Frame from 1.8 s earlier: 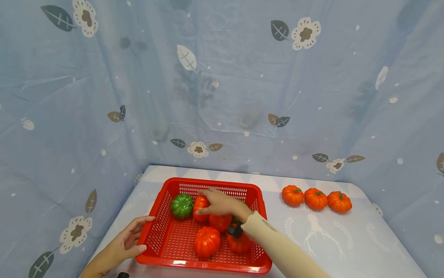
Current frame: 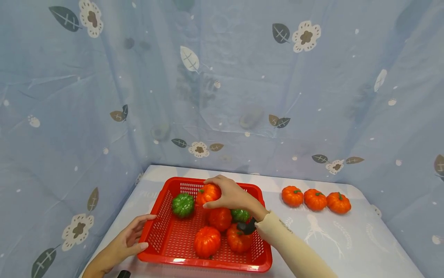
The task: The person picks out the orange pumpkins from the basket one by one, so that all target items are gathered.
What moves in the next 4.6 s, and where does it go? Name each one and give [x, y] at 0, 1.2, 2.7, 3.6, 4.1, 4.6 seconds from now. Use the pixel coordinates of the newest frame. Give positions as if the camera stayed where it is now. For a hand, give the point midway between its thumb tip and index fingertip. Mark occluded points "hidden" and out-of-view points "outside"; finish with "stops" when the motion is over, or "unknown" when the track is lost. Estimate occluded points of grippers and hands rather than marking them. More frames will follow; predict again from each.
orange toy pumpkin: [209, 196] [244, 192] [293, 209] [299, 215] stops
right hand: [201, 195] [240, 191] [292, 208] [297, 214] [306, 203] [285, 195]

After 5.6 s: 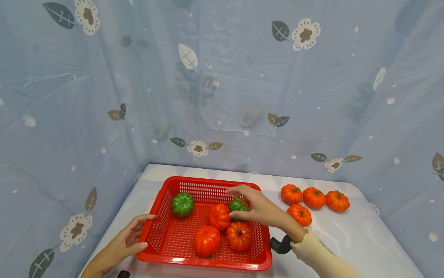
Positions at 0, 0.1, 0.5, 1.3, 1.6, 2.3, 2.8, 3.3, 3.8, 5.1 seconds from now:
orange toy pumpkin: [207, 241] [207, 241] [207, 241] [201, 240] [202, 231] [206, 243] [208, 242] [208, 225] [220, 213] [268, 202]
right hand: [226, 204] [220, 208] [202, 230] [191, 236] [192, 223] [199, 247] [202, 245] [203, 227] [216, 213] [266, 201]

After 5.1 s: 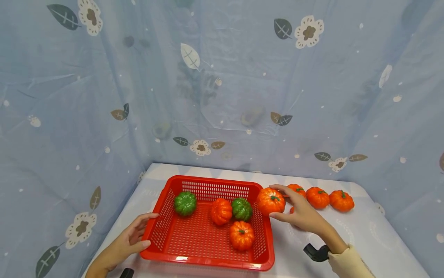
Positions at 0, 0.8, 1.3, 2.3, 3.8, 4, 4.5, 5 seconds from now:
orange toy pumpkin: [271, 202] [306, 211] [324, 212] [327, 220] stops
right hand: [269, 201] [305, 208] [323, 210] [328, 217] [307, 190] [293, 187] [260, 187] [228, 200]

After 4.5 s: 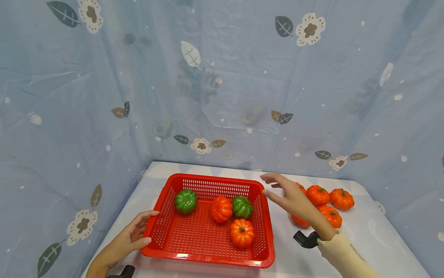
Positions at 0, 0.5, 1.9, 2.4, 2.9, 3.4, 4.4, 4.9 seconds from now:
orange toy pumpkin: [221, 209] [221, 209] [218, 207] [221, 206] [220, 206] [221, 197] [243, 189] [259, 189]
right hand: [260, 186] [229, 198] [212, 197] [214, 208] [214, 208] [213, 198] [238, 189] [256, 189]

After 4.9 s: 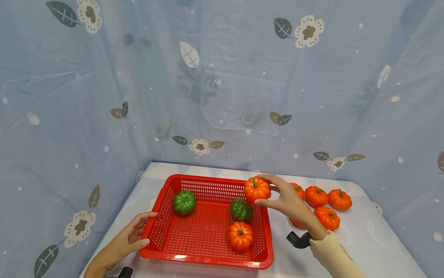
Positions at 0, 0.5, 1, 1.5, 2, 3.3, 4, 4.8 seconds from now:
orange toy pumpkin: [257, 190] [277, 193] [301, 199] [323, 204] [345, 211] [353, 222] stops
right hand: [254, 190] [276, 193] [299, 196] [322, 199] [345, 205] [357, 219] [348, 195] [280, 182]

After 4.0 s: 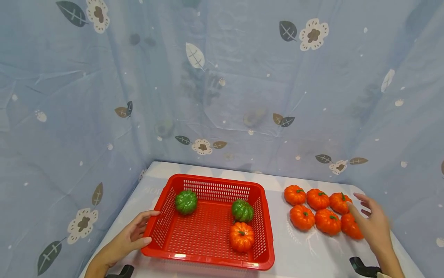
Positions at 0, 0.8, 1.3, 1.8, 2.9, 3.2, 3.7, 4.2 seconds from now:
orange toy pumpkin: [242, 237] [242, 237] [242, 237] [242, 237] [241, 240] [237, 245] [231, 235] [230, 220]
right hand: [350, 198] [282, 184] [251, 189] [229, 211] [236, 244] [235, 245] [226, 236] [224, 221]

